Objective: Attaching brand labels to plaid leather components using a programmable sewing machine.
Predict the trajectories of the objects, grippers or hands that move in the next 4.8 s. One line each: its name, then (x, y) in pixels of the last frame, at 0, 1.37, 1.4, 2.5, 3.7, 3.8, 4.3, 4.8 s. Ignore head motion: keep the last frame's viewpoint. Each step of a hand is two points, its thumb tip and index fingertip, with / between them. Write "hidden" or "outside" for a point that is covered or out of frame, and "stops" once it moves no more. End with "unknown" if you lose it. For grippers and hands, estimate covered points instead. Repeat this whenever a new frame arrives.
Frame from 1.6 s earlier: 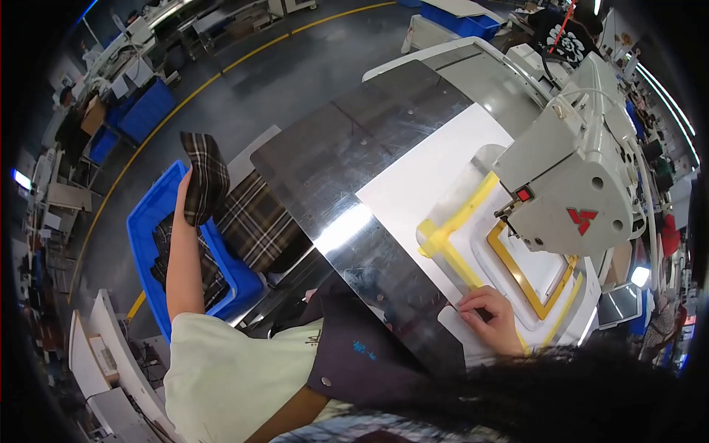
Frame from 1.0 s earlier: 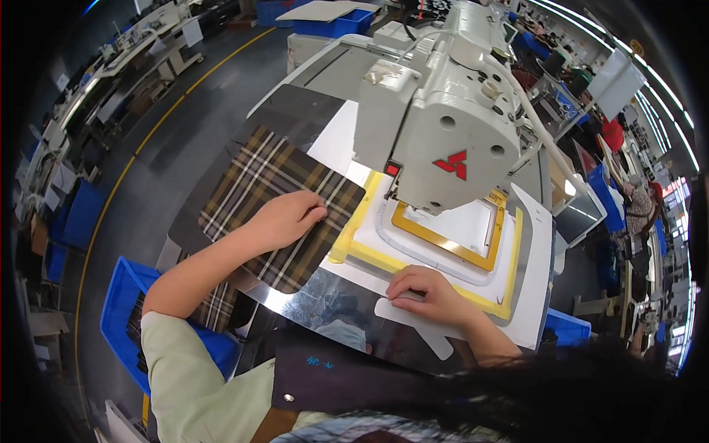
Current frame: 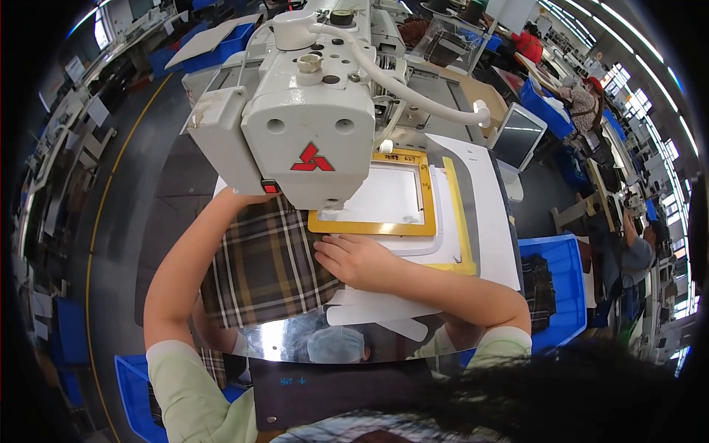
large plaid panel: (266, 264) (360, 234) (360, 234) (375, 203) (370, 207) stops
small plaid piece with brand label: hidden hidden hidden hidden (559, 293) (559, 293) (535, 289) (426, 255)
left hand: (280, 185)/(284, 168) (307, 160)/(303, 142) (310, 160)/(305, 142) (321, 287)/(328, 255) (355, 332)/(377, 309) (354, 328)/(379, 321) (319, 317)/(337, 311) (411, 274)/(414, 260)
right hand: (336, 266)/(321, 252) (442, 238)/(435, 224) (444, 227)/(438, 213) (417, 268)/(417, 251) (471, 241)/(475, 229) (530, 231)/(529, 226) (516, 291)/(518, 293) (431, 290)/(435, 267)

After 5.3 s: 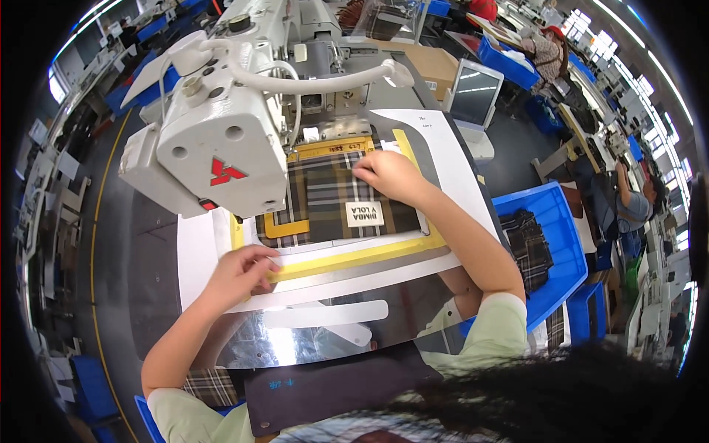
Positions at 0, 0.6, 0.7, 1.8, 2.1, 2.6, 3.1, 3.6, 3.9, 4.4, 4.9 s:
small plaid piece with brand label: (354, 202) (317, 187) (314, 192) (322, 187) (317, 188) stops
left hand: (268, 262)/(276, 256) (263, 197)/(266, 177) (263, 201)/(267, 182) (272, 211)/(273, 191) (270, 202)/(274, 186) (271, 203)/(276, 185) (270, 198)/(274, 180) (257, 201)/(261, 183) (252, 198)/(255, 183) (254, 188)/(250, 177) (293, 219)/(295, 198)
right hand: (357, 174)/(358, 172) (303, 171)/(307, 166) (300, 185)/(300, 178) (300, 242)/(287, 225) (300, 241)/(287, 224) (299, 238)/(288, 225) (299, 229)/(292, 222) (296, 192)/(287, 181) (290, 198)/(284, 182) (291, 200)/(283, 184) (360, 189)/(359, 168)

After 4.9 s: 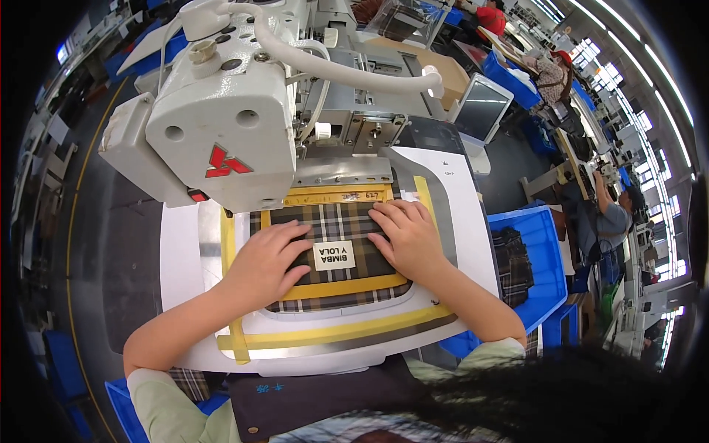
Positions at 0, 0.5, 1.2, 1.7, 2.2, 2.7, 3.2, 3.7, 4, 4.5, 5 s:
left hand: (302, 268)/(305, 245) (344, 251)/(349, 218) (292, 263)/(295, 230) (294, 263)/(293, 233) (290, 262)/(291, 231) (323, 259)/(319, 227) (351, 256)/(355, 222) (354, 251)/(354, 220) (345, 260)/(371, 249) (342, 273)/(369, 270) (359, 260)/(370, 244)
right hand: (374, 237)/(375, 213) (373, 238)/(376, 213) (373, 237)/(377, 212) (374, 237)/(376, 214) (371, 240)/(374, 213) (369, 244)/(372, 213) (371, 246)/(374, 216) (381, 248)/(378, 224) (393, 285)/(386, 270) (392, 275)/(384, 266) (385, 288)/(380, 272)

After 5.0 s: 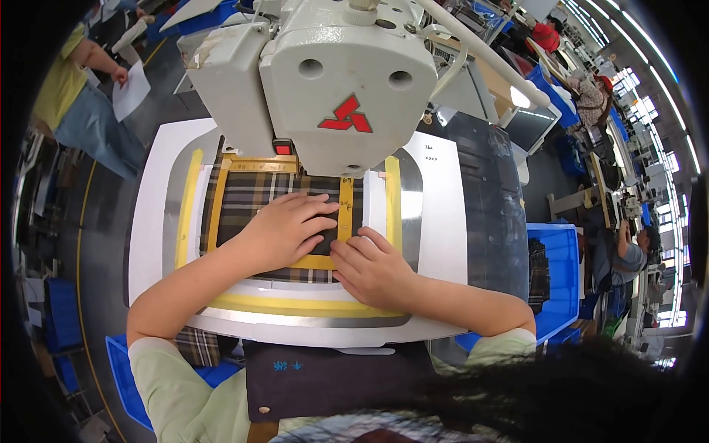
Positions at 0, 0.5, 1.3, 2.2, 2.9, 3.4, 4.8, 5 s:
large plaid panel: (281, 224) (281, 224) (281, 224) (281, 224) (281, 224) (281, 224) (136, 200) (71, 265)
stack of white rounded strips: hidden hidden hidden (323, 382) (328, 375) (294, 340) (235, 342) (241, 334)
white rounded strip: hidden hidden hidden (313, 362) (308, 366) (305, 368) (288, 369) (288, 369)
left hand: (317, 238)/(330, 223) (316, 241)/(329, 225) (322, 275)/(328, 250) (312, 273)/(317, 242) (322, 384)/(339, 360) (280, 343)/(295, 338) (102, 276)/(94, 261) (60, 321)/(51, 310)
right hand: (340, 275)/(336, 256) (342, 277)/(337, 258) (347, 271)/(340, 252) (351, 256)/(353, 244) (353, 261)/(359, 227) (352, 259)/(355, 224) (268, 344)/(259, 335) (282, 349)/(274, 340)

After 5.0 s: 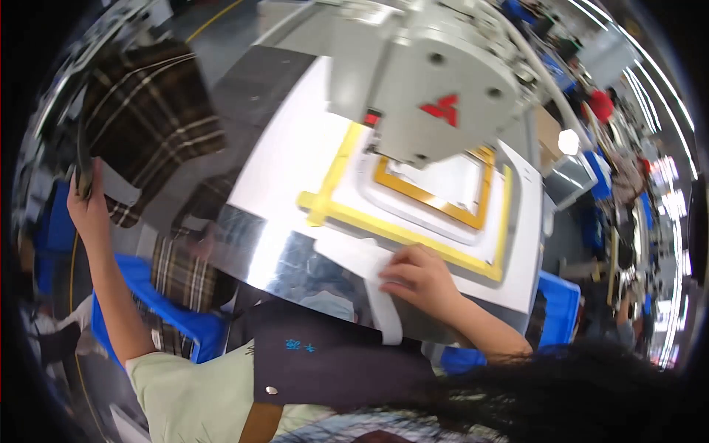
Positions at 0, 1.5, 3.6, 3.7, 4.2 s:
stack of white rounded strips: (363, 259) (374, 276) stops
large plaid panel: (184, 275) (184, 275) (184, 275) (184, 275) (195, 262)
left hand: (96, 176)/(90, 158) (393, 212)/(385, 210) (373, 234)/(385, 208) (301, 185)/(298, 156) (225, 262)/(211, 257)
right hand: (390, 286)/(390, 275) (424, 226)/(427, 212) (461, 204)/(464, 206) (458, 216)/(462, 214) (430, 238)/(431, 236)

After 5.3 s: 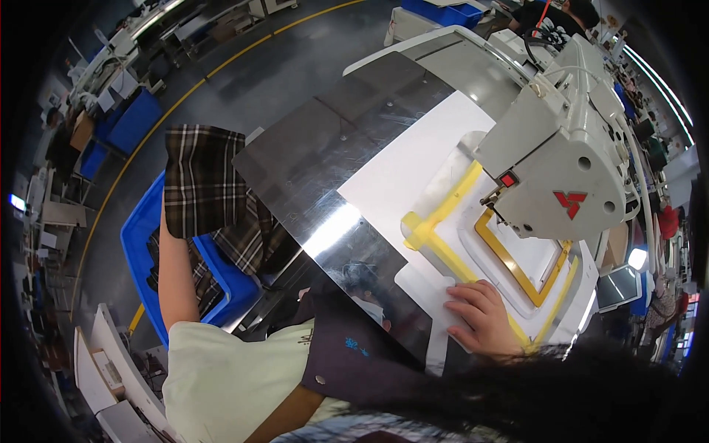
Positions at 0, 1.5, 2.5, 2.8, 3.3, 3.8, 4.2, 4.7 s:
large plaid panel: (206, 179) (406, 200) (482, 253) (498, 237) (513, 244) (511, 242) (510, 245) (510, 251)
left hand: (193, 164)/(201, 166) (461, 171)/(467, 157) (459, 158)/(464, 150) (466, 152)/(470, 145) (429, 251)/(445, 239) (432, 275)/(457, 252) (433, 274)/(455, 253) (426, 269)/(447, 253)
right hand: (450, 327)/(453, 306) (445, 255)/(443, 233) (547, 268)/(550, 263) (555, 236)/(556, 236) (501, 314)/(509, 309) (490, 315)/(502, 309) (492, 314)/(505, 309) (484, 313)/(498, 312)

